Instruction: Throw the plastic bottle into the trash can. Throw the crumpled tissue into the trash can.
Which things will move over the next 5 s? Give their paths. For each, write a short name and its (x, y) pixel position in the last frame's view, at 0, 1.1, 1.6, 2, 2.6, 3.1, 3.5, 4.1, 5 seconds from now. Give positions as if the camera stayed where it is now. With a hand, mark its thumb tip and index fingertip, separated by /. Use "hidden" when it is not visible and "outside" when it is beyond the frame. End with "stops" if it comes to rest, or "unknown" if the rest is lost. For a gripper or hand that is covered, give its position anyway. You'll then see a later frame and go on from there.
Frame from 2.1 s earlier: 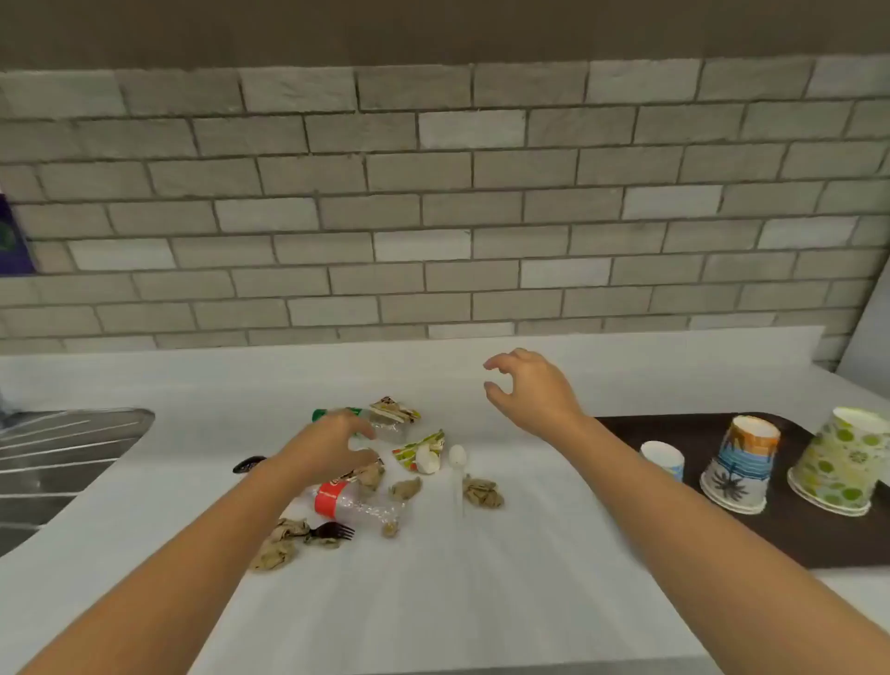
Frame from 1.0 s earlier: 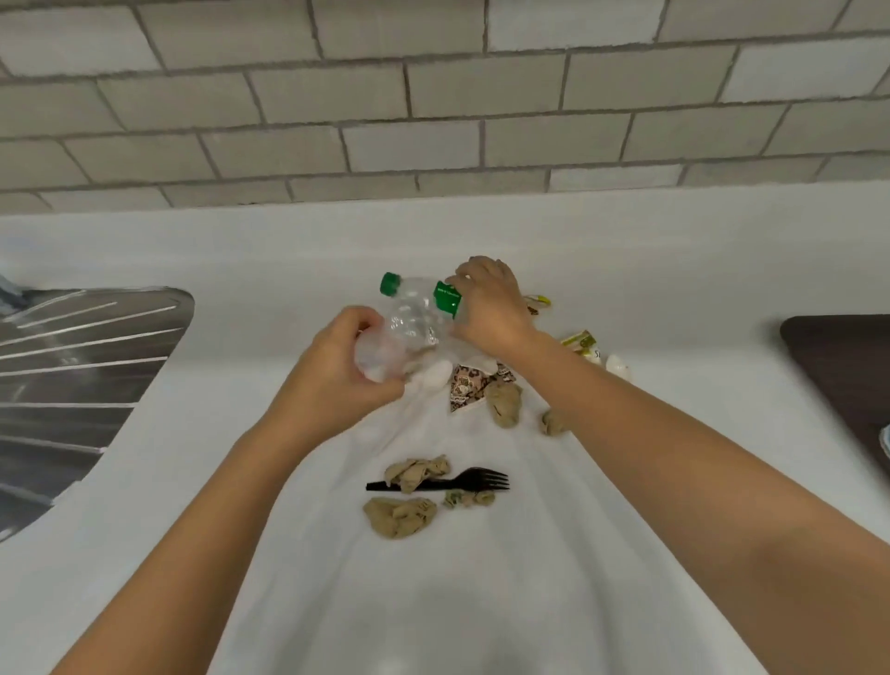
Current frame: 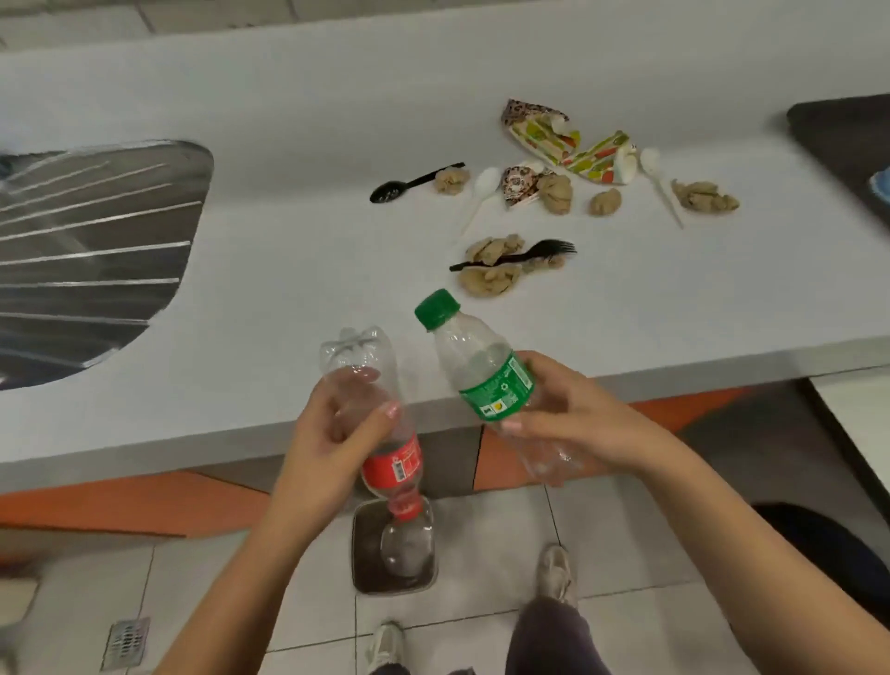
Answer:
clear plastic bottle with red label: (375, 418) (366, 527) (373, 540) (377, 551) stops
clear plastic bottle with green label: (498, 388) (404, 549) stops
small crumpled brown tissue: (451, 180) (451, 180) (451, 180) (451, 180) (451, 180) (464, 175) (465, 164) hidden hidden
crumpled brown tissue: (706, 198) (706, 198) (706, 198) (706, 198) (706, 198) (706, 198) (702, 166) (709, 196) (543, 270)
left hand: (394, 414)/(385, 373) (367, 546)/(353, 501) (369, 508)/(374, 492) (428, 327)/(434, 320) (526, 244)/(511, 228) (473, 161)/(462, 157) (464, 156)/(459, 151) (512, 305)/(499, 287) (503, 299)/(491, 277)
right hand: (503, 427)/(488, 377) (387, 531)/(407, 549) (399, 479)/(386, 476) (521, 305)/(507, 301) (542, 192)/(563, 169) (597, 185)/(609, 176) (698, 166)/(715, 144) (696, 196)/(715, 195) (542, 276)/(529, 247)

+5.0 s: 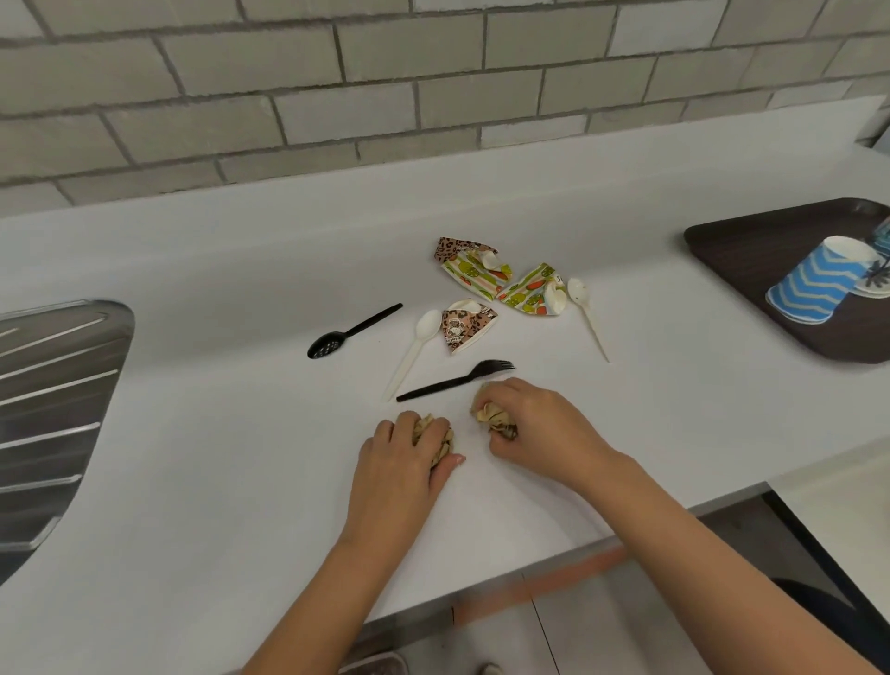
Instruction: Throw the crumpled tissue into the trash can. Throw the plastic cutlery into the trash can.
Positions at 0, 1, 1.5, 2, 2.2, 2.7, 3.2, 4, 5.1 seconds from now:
large crumpled brown tissue: (434, 436) outside outside hidden hidden hidden hidden hidden hidden
crumpled brown tissue: (492, 416) outside outside hidden hidden hidden hidden hidden hidden
black plastic spoon: (350, 331) (350, 331) (350, 331) (350, 331) (350, 331) (350, 331) (355, 328) (368, 370) outside
black plastic fork: (458, 380) (458, 380) (458, 380) (458, 380) (458, 380) (458, 380) (444, 384) (590, 309) outside
white plastic spoon: (419, 344) (419, 344) (419, 344) (419, 344) (419, 344) (419, 344) (419, 344) (424, 337) outside
white plastic spoon: (585, 312) (585, 312) (585, 312) (585, 312) (585, 312) (585, 312) (585, 312) (574, 310) outside
left hand: (454, 462)/(439, 438) outside outside outside outside (326, 411)/(331, 408) (370, 314)/(375, 297) (419, 352)/(393, 351) outside
right hand: (492, 432)/(475, 400) outside outside outside outside (451, 423)/(435, 384) (470, 375)/(456, 369) (588, 322)/(604, 329) outside

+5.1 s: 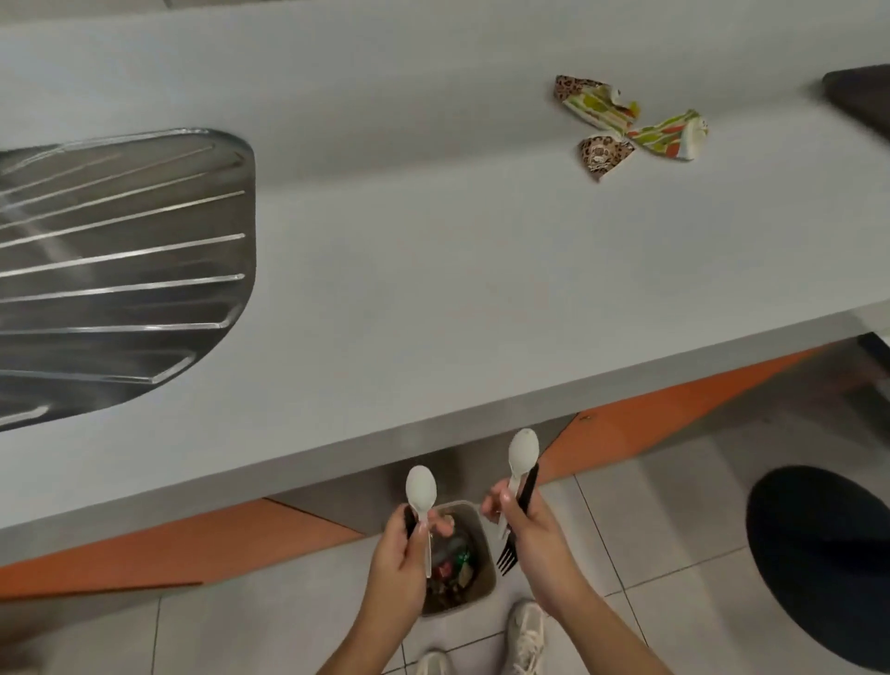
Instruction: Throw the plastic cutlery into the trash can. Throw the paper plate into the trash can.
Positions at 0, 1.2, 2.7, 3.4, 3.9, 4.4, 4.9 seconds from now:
crushed leopard-print paper cup: (604, 155) (604, 155) (605, 147) (421, 441) (425, 528) hidden hidden
flattened fruit-print paper cup: (672, 136) (672, 136) (670, 138) (500, 442) (470, 534) (445, 557) (445, 557)
left hand: (424, 524)/(445, 528) (429, 525)/(443, 512) (620, 170)/(580, 138) (459, 468)/(441, 394) (437, 551)/(407, 489) (441, 504)/(440, 481) (545, 218)/(564, 214)
right hand: (500, 488)/(489, 505) (460, 529)/(455, 505) (665, 155)/(693, 125) (521, 416)/(500, 386) (464, 522)/(472, 503) (477, 495)/(470, 479) (642, 197)/(629, 192)

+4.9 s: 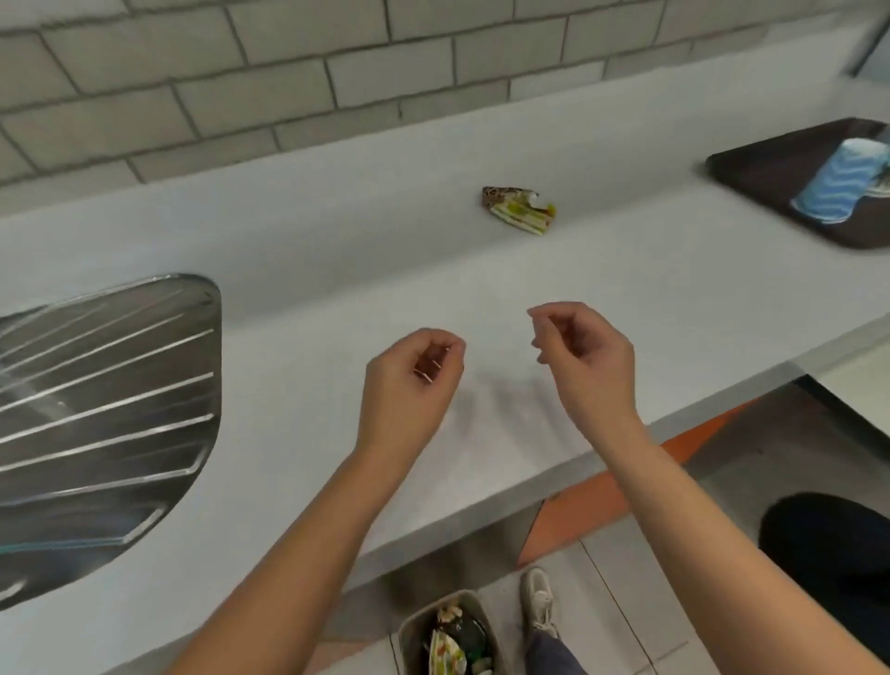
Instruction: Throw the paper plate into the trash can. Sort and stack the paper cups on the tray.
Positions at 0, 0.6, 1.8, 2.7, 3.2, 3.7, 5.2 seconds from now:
crushed fruit-print paper cup: (524, 212) (542, 209) (482, 262) (401, 666) outside hidden hidden
flattened leopard-print paper cup: (501, 196) (501, 196) (520, 251) (465, 636) outside hidden hidden
left hand: (460, 350)/(470, 353) (557, 214)/(526, 193) (472, 267)/(471, 258) (390, 674)/(377, 634) outside/(415, 633) (518, 625)/(517, 586) outside
right hand: (539, 321)/(527, 319) (563, 156)/(549, 156) (525, 250)/(520, 252) (464, 630)/(460, 619) outside/(461, 617) (533, 631)/(549, 576) outside

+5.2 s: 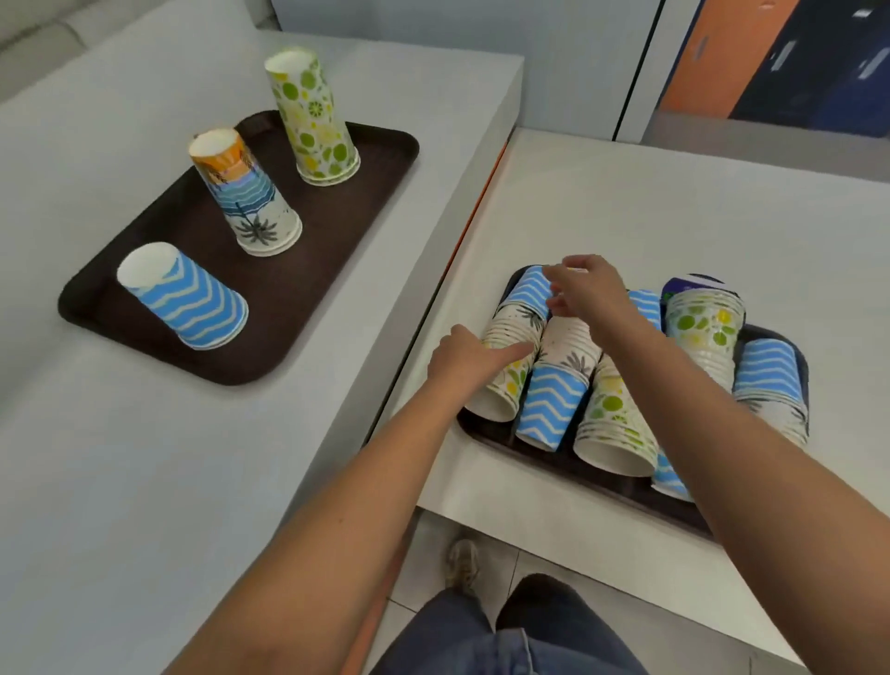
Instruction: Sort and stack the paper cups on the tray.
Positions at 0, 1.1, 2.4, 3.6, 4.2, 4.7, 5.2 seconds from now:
stack of blue wave paper cups: (530, 292) (513, 254) (535, 264) (509, 393) stops
stack of beach-print paper cups: (515, 330) (504, 317) (459, 320) (465, 277) (518, 258) (547, 248) (517, 308)
stack of citrus-print paper cups: (498, 388) (502, 376) (455, 414) (458, 381) (474, 349) (451, 340) (456, 290)
left hand: (534, 344)/(461, 334) (536, 365)/(462, 297) (484, 409)/(441, 333) (487, 377)/(453, 291) (514, 359)/(438, 269) (472, 366)/(435, 319) (478, 310)/(438, 273)
right hand: (544, 268)/(559, 267) (502, 238)/(528, 222) (521, 248)/(555, 230) (500, 344)/(504, 277) (498, 251)/(507, 251) (525, 247)/(554, 237) (489, 337)/(517, 286)

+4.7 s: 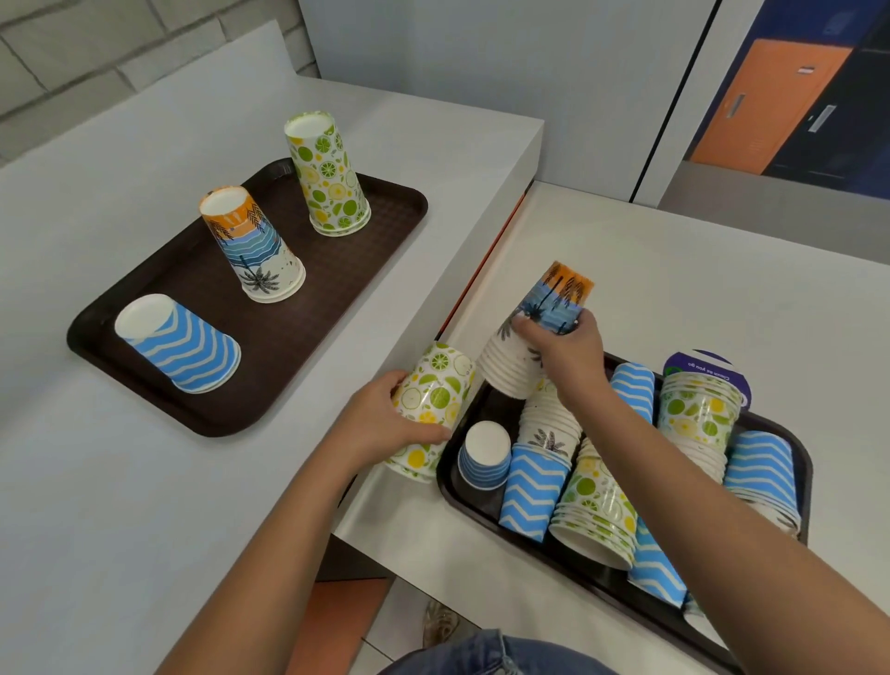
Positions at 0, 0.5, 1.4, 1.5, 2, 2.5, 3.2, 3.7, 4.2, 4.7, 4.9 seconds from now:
stack of beach-print paper cups: (535, 328) (503, 381) (528, 386) stops
stack of citrus-print paper cups: (430, 412) (441, 360) (549, 328) (551, 330) (580, 334) stops
stack of blue wave paper cups: (533, 491) (533, 491) (533, 491) (533, 491) (533, 491) (591, 472) (651, 442) (631, 419) (492, 369) (514, 446) (510, 467)
stack of beach-print and citrus-print paper cups: (552, 420) (552, 420) (552, 420) (552, 420) (552, 420) (584, 413) (625, 407) (612, 429) (580, 433) (591, 395) (572, 387)
left hand: (449, 438)/(422, 382) (462, 381)/(429, 336) (551, 361)/(531, 309) (546, 367)/(533, 311) (488, 353)/(488, 324) (576, 493)/(527, 458) (572, 459)/(537, 386) (531, 378)/(465, 340) (448, 326)/(425, 316) (490, 415)/(442, 384) (515, 467)/(473, 422)
right hand: (517, 320)/(549, 310) (475, 402)/(511, 352) (590, 391)/(625, 359) (599, 395)/(624, 363) (632, 420)/(593, 381) (595, 401)/(541, 375) (613, 432)/(573, 356) (596, 465)/(571, 364) (590, 482)/(575, 382) (597, 462)/(602, 362) (578, 453)/(587, 356)

